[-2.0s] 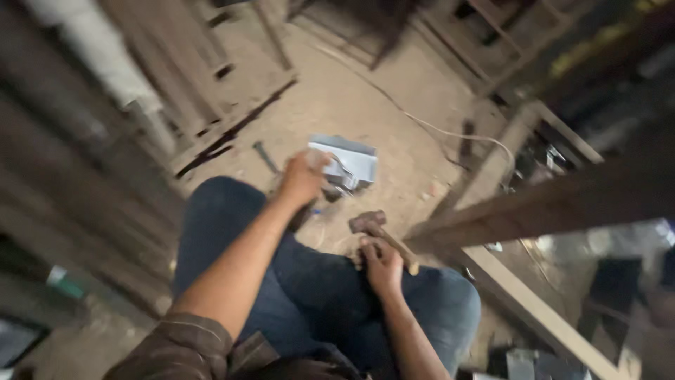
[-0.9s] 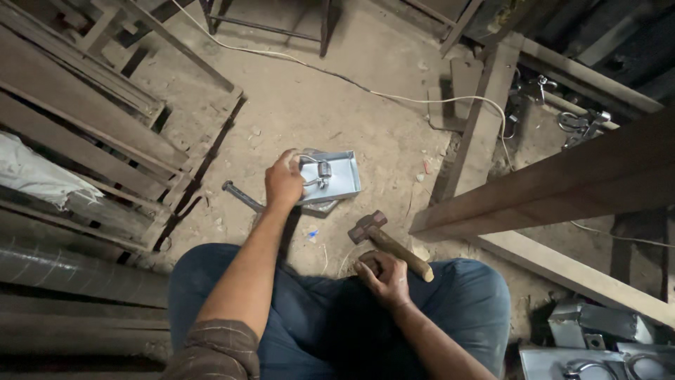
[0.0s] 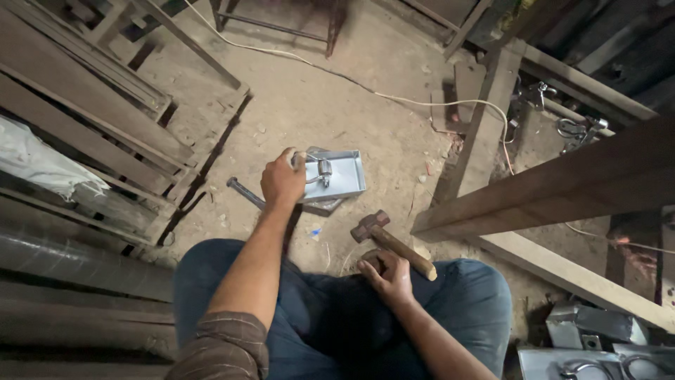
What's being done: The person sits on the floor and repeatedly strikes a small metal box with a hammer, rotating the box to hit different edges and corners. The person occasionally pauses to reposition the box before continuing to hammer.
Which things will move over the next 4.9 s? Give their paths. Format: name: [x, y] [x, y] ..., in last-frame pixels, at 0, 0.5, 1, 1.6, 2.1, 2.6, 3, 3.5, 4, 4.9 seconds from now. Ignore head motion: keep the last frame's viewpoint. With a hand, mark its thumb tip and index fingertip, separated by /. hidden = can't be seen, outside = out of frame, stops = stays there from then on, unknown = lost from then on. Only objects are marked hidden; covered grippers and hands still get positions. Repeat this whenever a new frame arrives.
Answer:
hammer with wooden handle: [391, 242] [386, 238] [401, 238] [463, 149] [366, 189] [453, 196] [371, 189] [355, 186] [359, 179] [381, 224]
left hand: [299, 155]/[292, 150] [300, 153]/[296, 154] [305, 155]/[298, 154] [305, 153]/[296, 151] [304, 152]/[297, 151] [304, 156]/[297, 153] [306, 155]/[299, 153] [308, 159]/[299, 155] [310, 165]/[304, 166] [304, 162]/[298, 157]
right hand: [359, 263]/[364, 261] [372, 241]/[380, 231] [397, 244]/[402, 255] [423, 173]/[419, 177] [364, 200]/[367, 221] [375, 185]/[383, 192] [363, 199]/[372, 217] [349, 198]/[361, 216] [357, 196]/[369, 214] [376, 229]/[380, 246]

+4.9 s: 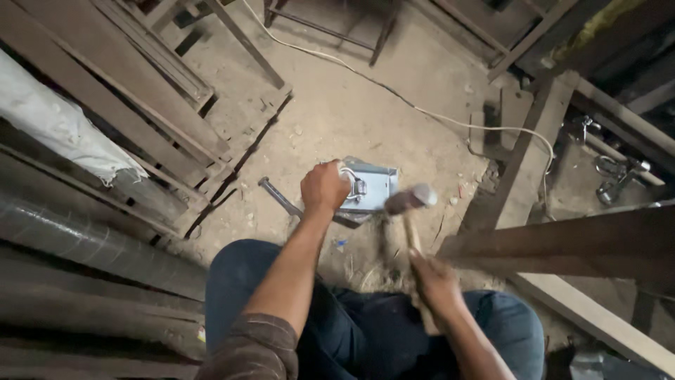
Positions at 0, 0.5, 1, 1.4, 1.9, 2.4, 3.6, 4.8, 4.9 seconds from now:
small metal box with ring handle: [363, 190] [357, 189] [357, 189] [354, 191] [344, 189] [348, 190] [351, 180] [356, 195] [357, 192]
hammer with wooden handle: [416, 248] [489, 325] [474, 315] [473, 316] [474, 317] [473, 315] [475, 319] [401, 273] [403, 278]
left hand: [344, 174]/[338, 168] [323, 176]/[298, 158] [329, 192]/[310, 169] [339, 179]/[331, 146] [386, 210]/[379, 162] [314, 181]/[316, 173] [326, 155]/[315, 170] [348, 171]/[340, 183] [374, 203]/[359, 193]
right hand: [413, 253]/[414, 271] [469, 331]/[472, 350] [455, 323]/[459, 345] [456, 324]/[460, 345] [457, 324]/[461, 346] [457, 323]/[464, 351] [464, 325]/[467, 355] [397, 287]/[405, 291] [399, 287]/[407, 298]

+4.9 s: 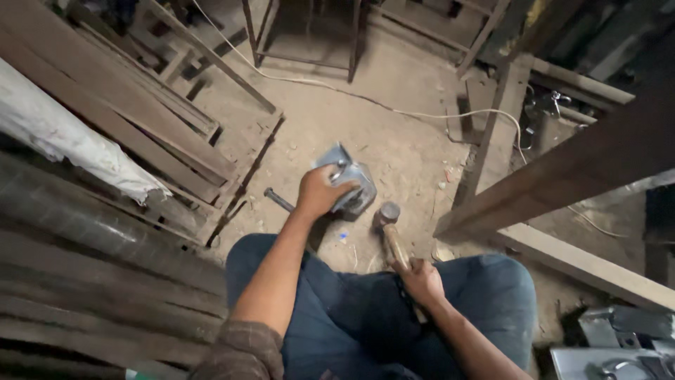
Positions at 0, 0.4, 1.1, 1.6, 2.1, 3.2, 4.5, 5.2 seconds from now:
small metal box with ring handle: [340, 177] [347, 185] [349, 193] [350, 186] [353, 184] [360, 195] [360, 199] [344, 162]
hammer with wooden handle: [399, 252] [407, 244] [377, 203] [402, 234] [419, 261] [423, 206] [424, 254] [422, 265]
left hand: [355, 183]/[343, 180] [348, 218]/[347, 217] [352, 227]/[351, 226] [349, 223]/[351, 222] [358, 209]/[354, 210] [363, 174]/[357, 180] [368, 179]/[355, 180] [362, 187]/[353, 177]
right hand: [395, 260]/[406, 271] [399, 250]/[408, 271] [377, 219]/[381, 213] [398, 245]/[404, 262] [411, 264]/[414, 278] [423, 222]/[425, 244] [417, 258]/[419, 278] [411, 267]/[414, 282]

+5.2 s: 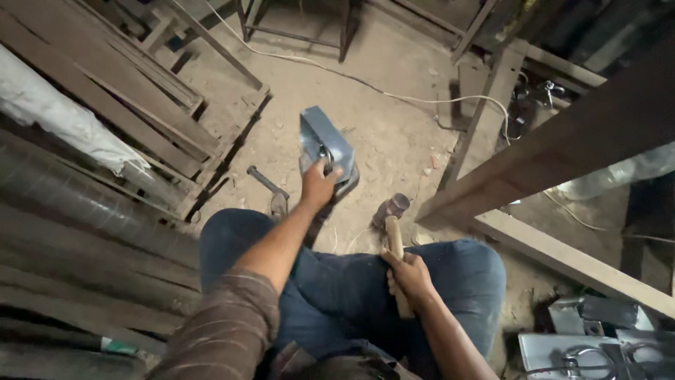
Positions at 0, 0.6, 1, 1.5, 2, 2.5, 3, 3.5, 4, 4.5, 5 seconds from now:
small metal box with ring handle: [325, 142] [320, 155] [320, 154] [321, 157] [318, 154] [319, 155] [320, 153] [341, 170] [351, 164] [353, 171] [353, 162]
hammer with wooden handle: [395, 248] [405, 208] [375, 198] [380, 196] [377, 206] [371, 205] [382, 202] [393, 231] [421, 203] [415, 181] [396, 173]
left hand: [342, 169]/[334, 159] [348, 186]/[338, 179] [347, 188]/[341, 179] [346, 186]/[338, 177] [342, 191]/[339, 181] [343, 190]/[341, 181] [343, 187]/[339, 177] [337, 166]/[342, 155] [357, 143]/[349, 146] [355, 144]/[351, 142] [354, 143]/[351, 148]
right hand: [384, 250]/[388, 264] [406, 216]/[403, 238] [373, 198]/[378, 211] [381, 202]/[385, 218] [373, 213]/[380, 230] [366, 209]/[379, 221] [377, 206]/[381, 228] [384, 230]/[387, 250] [419, 212]/[414, 235] [408, 187]/[408, 210] [392, 178]/[397, 201]

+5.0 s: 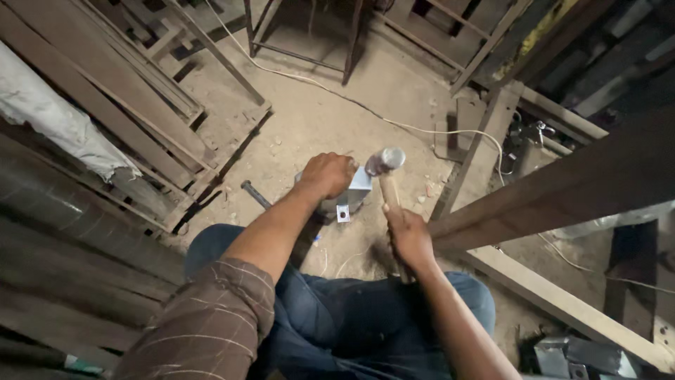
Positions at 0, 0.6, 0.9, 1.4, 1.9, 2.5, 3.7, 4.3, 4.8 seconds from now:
small metal box with ring handle: [350, 187] [339, 173] [324, 179] stops
hammer with wooden handle: [392, 203] [399, 270] [395, 270] [406, 212] [387, 193] [377, 204] [378, 198] [387, 264] [375, 214]
left hand: [353, 169]/[349, 173] [337, 166]/[318, 149] [321, 177]/[284, 161] [325, 178]/[298, 161] [327, 178]/[299, 164] [327, 176]/[299, 163] [325, 178]/[301, 165] [327, 176]/[303, 162] [325, 174]/[299, 158]
right hand: [388, 207]/[392, 231] [391, 274]/[389, 293] [385, 275]/[386, 295] [407, 223]/[401, 248] [379, 205]/[382, 229] [374, 211]/[379, 235] [372, 205]/[376, 228] [386, 263]/[382, 290] [374, 215]/[375, 240]

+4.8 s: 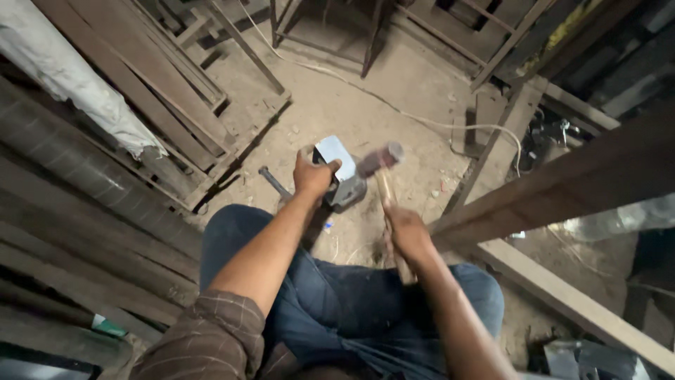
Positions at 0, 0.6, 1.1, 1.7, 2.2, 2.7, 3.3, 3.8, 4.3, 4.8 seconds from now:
small metal box with ring handle: [335, 166] [336, 168] [333, 170] [332, 169] [330, 170] [332, 169] [334, 171] [338, 170] [353, 166] [343, 181]
hammer with wooden handle: [387, 201] [384, 253] [386, 253] [365, 253] [370, 226] stops
left hand: [340, 160]/[315, 144] [330, 167]/[302, 156] [328, 217]/[315, 198] [327, 215]/[319, 197] [329, 215]/[323, 200] [327, 216]/[317, 197] [327, 212]/[320, 200] [318, 205]/[318, 204] [337, 204]/[338, 191] [330, 206]/[340, 177]
right hand: [386, 200]/[385, 225] [377, 262]/[385, 280] [377, 261]/[383, 280] [354, 283]/[374, 263] [365, 360]/[368, 233] outside/[365, 272] [367, 362]/[357, 268] [342, 206]/[380, 163] [390, 149]/[390, 161] [390, 182]/[384, 192]

